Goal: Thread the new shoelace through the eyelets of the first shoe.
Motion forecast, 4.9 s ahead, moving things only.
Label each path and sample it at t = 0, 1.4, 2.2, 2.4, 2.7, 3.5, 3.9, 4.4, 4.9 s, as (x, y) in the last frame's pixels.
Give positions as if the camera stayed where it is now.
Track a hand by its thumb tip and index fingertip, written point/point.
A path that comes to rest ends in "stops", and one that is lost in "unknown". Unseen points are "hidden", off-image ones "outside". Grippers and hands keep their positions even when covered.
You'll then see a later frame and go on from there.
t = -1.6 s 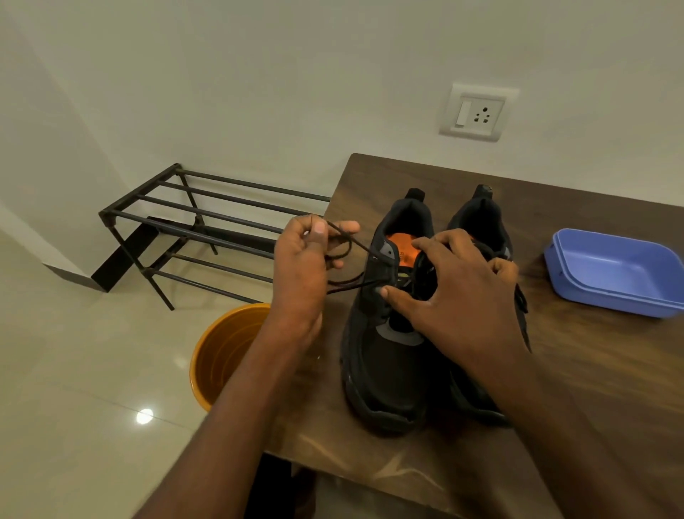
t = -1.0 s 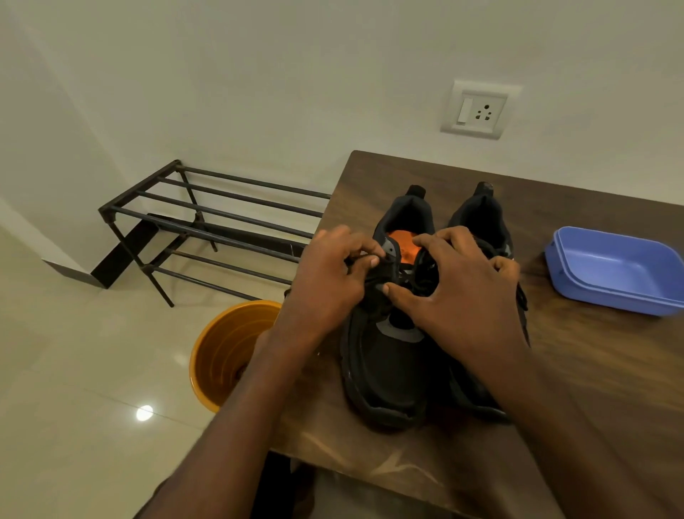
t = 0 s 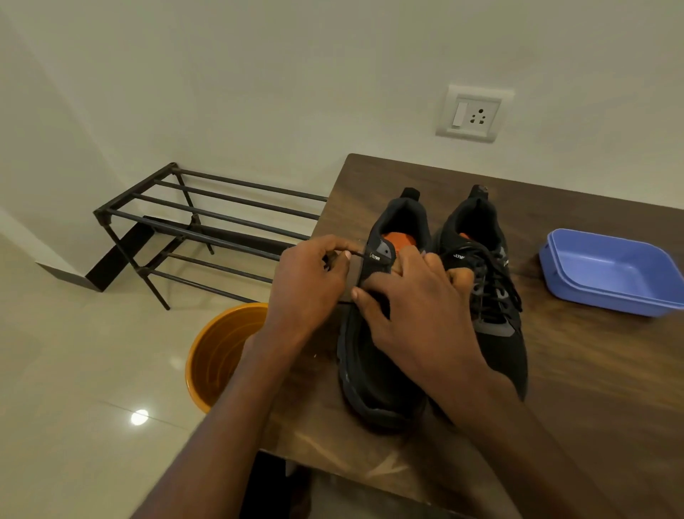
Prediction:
black sneaker with orange insole: (374, 321) (398, 316) stops
black shoelace: (357, 259) (402, 294) (404, 292) (401, 295) (404, 291) (411, 292) (399, 290) stops
left hand: (346, 252)/(354, 243) (401, 259)/(409, 247) (406, 266)/(414, 255) (405, 268)/(411, 258) (406, 259)/(412, 251) (403, 266)/(414, 270) (362, 251)/(376, 245) (372, 268)/(378, 266) (376, 262)/(381, 261)
right hand: (353, 290)/(364, 291) (449, 242)/(443, 232) (436, 266)/(420, 253) (431, 264)/(417, 251) (432, 262)/(415, 250) (441, 268)/(420, 251) (425, 270)/(425, 272) (535, 224)/(544, 204) (530, 235)/(532, 222)

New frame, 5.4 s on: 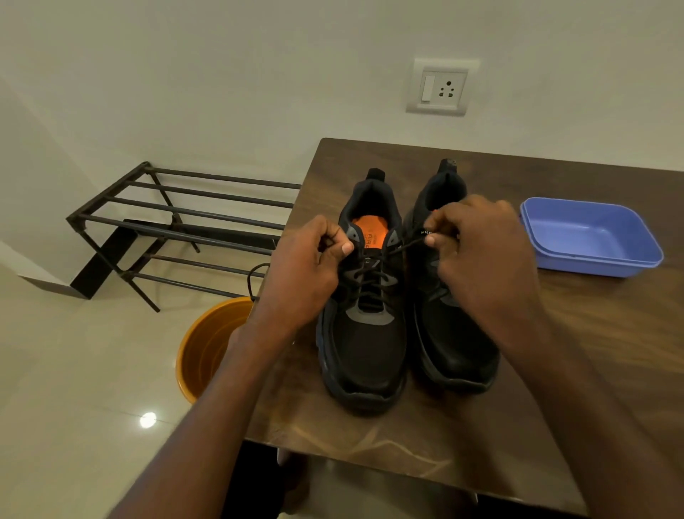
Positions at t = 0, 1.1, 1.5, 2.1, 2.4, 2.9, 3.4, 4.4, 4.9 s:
black shoelace: (373, 268) (373, 270) (373, 271) (371, 275) (372, 275) (369, 275) (363, 280) (349, 267) (355, 276)
left hand: (346, 245)/(347, 245) (362, 214)/(376, 201) (356, 218)/(353, 207) (343, 242)/(360, 218) (341, 240)/(352, 220) (341, 240)/(351, 220) (323, 210)/(324, 207) (338, 239)/(345, 238) (328, 234)/(324, 239)
right hand: (431, 238)/(430, 226) (422, 188)/(412, 174) (378, 225)/(376, 207) (376, 217)/(372, 205) (379, 226)/(363, 215) (369, 228)/(389, 205) (352, 250)/(361, 212) (348, 262)/(348, 233) (364, 265)/(364, 240)

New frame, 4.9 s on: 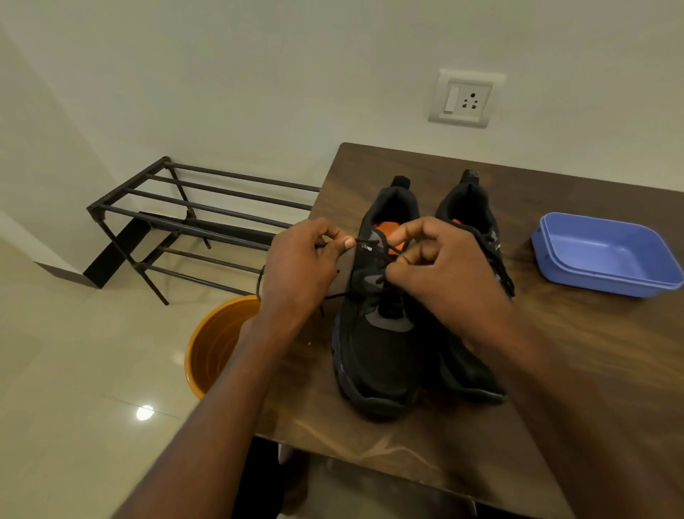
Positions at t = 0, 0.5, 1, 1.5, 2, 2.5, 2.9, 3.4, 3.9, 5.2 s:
black shoelace: (376, 280) (402, 272) (401, 278) (399, 280) (394, 278) (396, 278) (399, 281) (388, 280) (394, 280) (391, 274)
left hand: (350, 237)/(346, 241) (411, 201)/(425, 194) (419, 237)/(419, 222) (416, 238)/(421, 221) (396, 237)/(401, 233) (390, 233)/(392, 221) (396, 242)/(410, 237) (390, 237)/(397, 233) (395, 243)/(406, 242) (364, 240)/(368, 240)
right hand: (388, 269)/(390, 245) (442, 228)/(426, 227) (438, 235)/(428, 235) (432, 232)/(420, 225) (434, 222)/(437, 214) (423, 254)/(399, 229) (430, 246)/(414, 239) (422, 249)/(406, 238) (426, 249)/(409, 238) (491, 219)/(502, 195)

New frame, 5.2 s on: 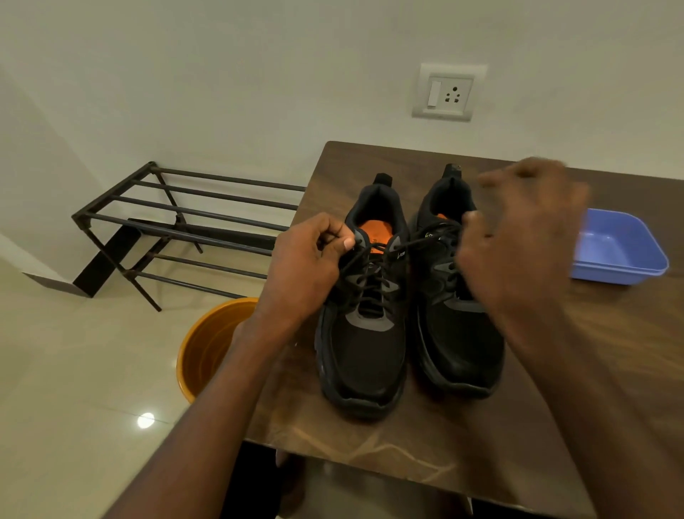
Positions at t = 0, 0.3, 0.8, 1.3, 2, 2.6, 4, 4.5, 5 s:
black sneaker with orange insole: (366, 304) (366, 304) (366, 304) (366, 304) (364, 305) (362, 319) (364, 311) stops
black shoelace: (374, 272) (374, 273) (375, 271) (373, 272) (370, 273) (344, 297) (374, 253) (374, 257) (372, 271)
left hand: (346, 238)/(350, 238) (344, 238)/(350, 239) (350, 244)/(355, 242) (353, 242)/(355, 241) (352, 223)/(349, 238) (351, 221)/(353, 251) (382, 230)/(382, 225) (378, 221)/(384, 224) (378, 216)/(369, 229)
right hand: (470, 213)/(480, 188) (457, 223)/(453, 225) (475, 221)/(466, 212) (437, 230)/(436, 219) (385, 250)/(380, 262) (352, 259)/(357, 255) (435, 190)/(415, 178) (399, 216)/(391, 211) (374, 218)/(396, 206)

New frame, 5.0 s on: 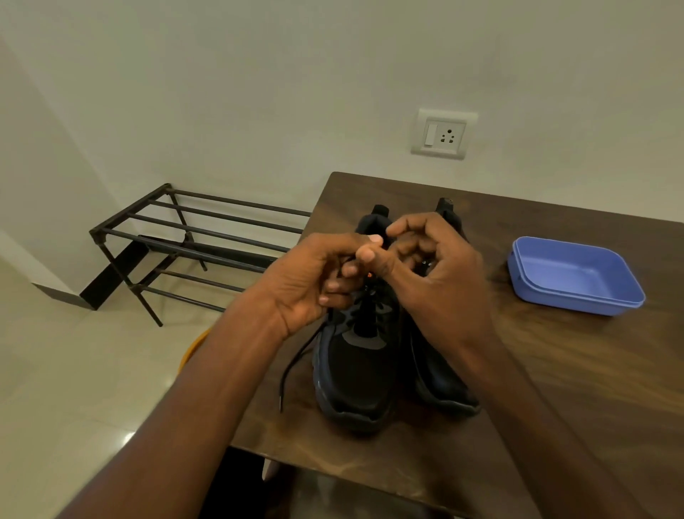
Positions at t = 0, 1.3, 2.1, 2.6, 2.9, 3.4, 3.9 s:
black shoelace: (368, 291) (369, 284) (368, 284) (369, 273) (368, 278) (372, 279) (364, 281)
left hand: (375, 243)/(367, 254) (342, 243)/(342, 252) (373, 249)/(371, 238) (374, 266)/(363, 256) (356, 257)/(358, 255) (365, 261)/(357, 254) (362, 244)/(365, 251)
right hand: (371, 244)/(390, 235) (398, 263)/(396, 276) (386, 253)/(381, 243) (400, 234)/(390, 248) (386, 238)/(381, 251) (387, 237)/(382, 247) (375, 259)/(377, 260)

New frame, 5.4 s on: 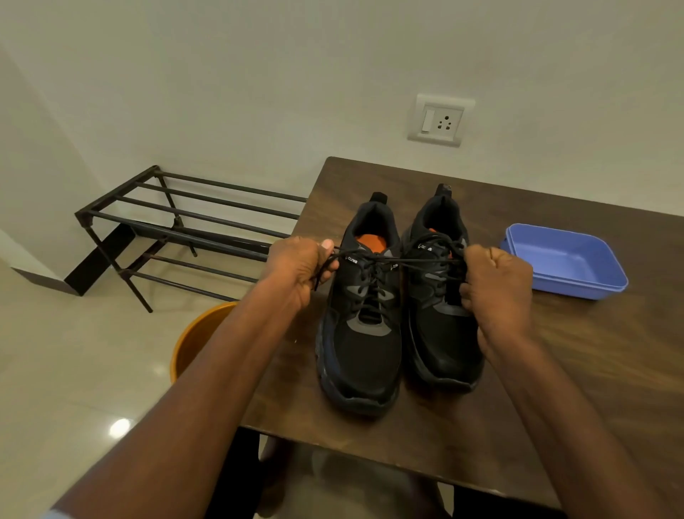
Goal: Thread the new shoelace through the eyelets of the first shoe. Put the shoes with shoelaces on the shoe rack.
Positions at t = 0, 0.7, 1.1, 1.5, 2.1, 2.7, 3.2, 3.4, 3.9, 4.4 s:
black sneaker with orange insole: (363, 309) (363, 309) (363, 309) (373, 278) (417, 301) (405, 298) (254, 208) (231, 195) (244, 207) (222, 197)
black sneaker with orange insole: (440, 294) (440, 294) (440, 294) (456, 294) (398, 242) (327, 287) (181, 202) (168, 188) (201, 199) (178, 190)
black shoelace: (374, 268) (390, 272) (390, 272) (390, 272) (441, 284) (420, 263) (256, 168) (232, 168) (242, 184) (226, 176)
left hand: (324, 253)/(330, 251) (349, 220)/(336, 207) (376, 238)/(359, 215) (464, 230)/(473, 225) (351, 224)/(345, 219) (300, 294)/(293, 295) (164, 213)/(166, 220) (151, 190)/(155, 199) (185, 203)/(183, 209) (286, 193)/(291, 194)
right hand: (467, 248)/(474, 269) (481, 272)/(497, 263) (427, 317)/(472, 265) (320, 344)/(336, 294) (425, 360)/(425, 307) (394, 314)/(432, 299) (253, 220)/(279, 205) (233, 199)/(248, 192) (252, 209)/(260, 207) (313, 195)/(307, 180)

